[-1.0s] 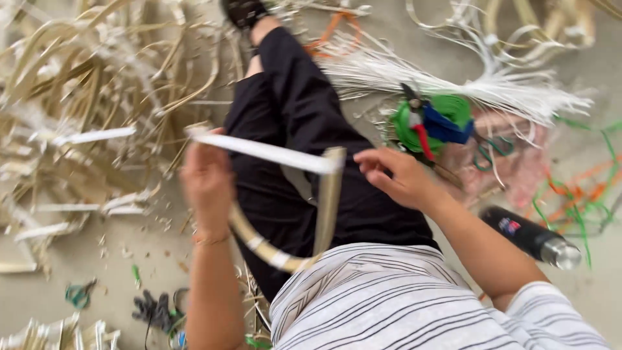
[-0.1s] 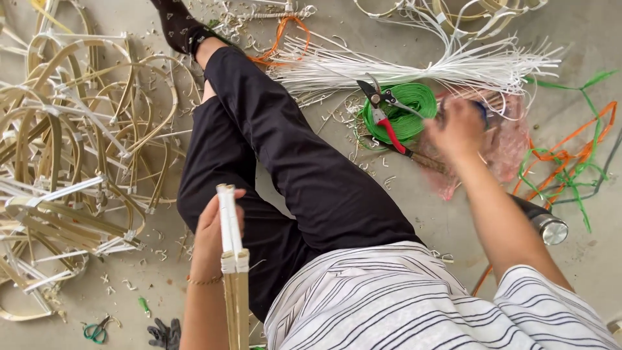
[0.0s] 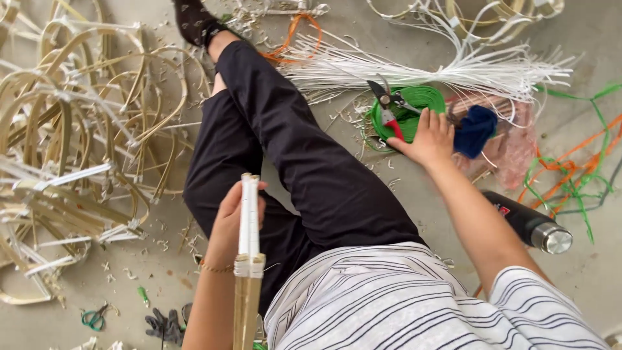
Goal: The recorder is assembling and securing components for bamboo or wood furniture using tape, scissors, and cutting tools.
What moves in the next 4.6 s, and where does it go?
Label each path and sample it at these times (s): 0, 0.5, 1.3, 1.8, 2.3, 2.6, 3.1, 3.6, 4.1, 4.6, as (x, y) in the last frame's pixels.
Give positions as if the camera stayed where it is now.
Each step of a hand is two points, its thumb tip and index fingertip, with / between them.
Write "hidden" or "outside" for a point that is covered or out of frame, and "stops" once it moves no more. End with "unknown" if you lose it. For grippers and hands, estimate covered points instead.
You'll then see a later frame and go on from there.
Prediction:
D-shaped bamboo frame with white crossbar: (250, 228) (287, 288) (300, 275) (303, 274) (319, 252) (306, 242) (282, 252) (267, 271) (291, 271) (271, 256)
red-handled pruning shears: (389, 110) (368, 153) (308, 208) (314, 216) (315, 216) (322, 176) (275, 168) (305, 201) (310, 206) (323, 193)
left hand: (249, 192)/(261, 184) (269, 218)/(287, 216) (252, 220)/(268, 215) (257, 224)/(268, 205) (276, 212)/(286, 207) (255, 208)/(256, 194) (228, 243)/(229, 209) (251, 219)/(267, 229) (263, 220)/(269, 234) (251, 212)/(269, 207)
right hand: (391, 141)/(429, 107) (370, 176)/(369, 163) (341, 233)/(338, 218) (354, 240)/(323, 198) (346, 238)/(318, 200) (336, 206)/(329, 189) (280, 208)/(270, 187) (329, 218)/(314, 192) (340, 211)/(327, 188) (345, 227)/(320, 189)

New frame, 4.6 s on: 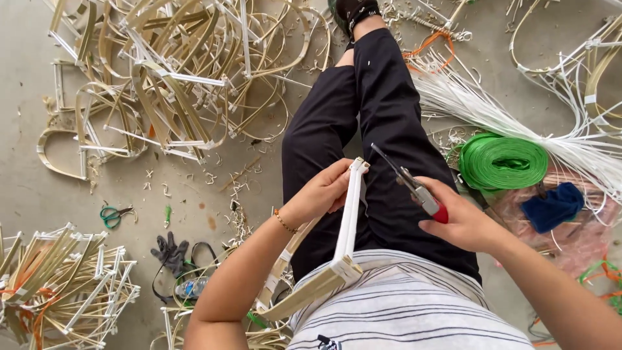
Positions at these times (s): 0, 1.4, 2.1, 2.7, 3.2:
D-shaped bamboo frame with white crossbar: (349, 219) (386, 170) (354, 232) (352, 284) (331, 239)
red-handled pruning shears: (418, 190) (510, 178) stops
dark blue cloth: (552, 207) (557, 212) (490, 174) (375, 209) (388, 208)
left hand: (354, 173)/(367, 178) (309, 222)/(287, 196) (344, 162)/(357, 154) (349, 209)/(358, 196) (339, 173)/(346, 169)
right hand: (421, 229)/(412, 186) (564, 212)/(563, 215) (510, 163)/(516, 143) (365, 193)/(365, 197) (385, 185)/(369, 179)

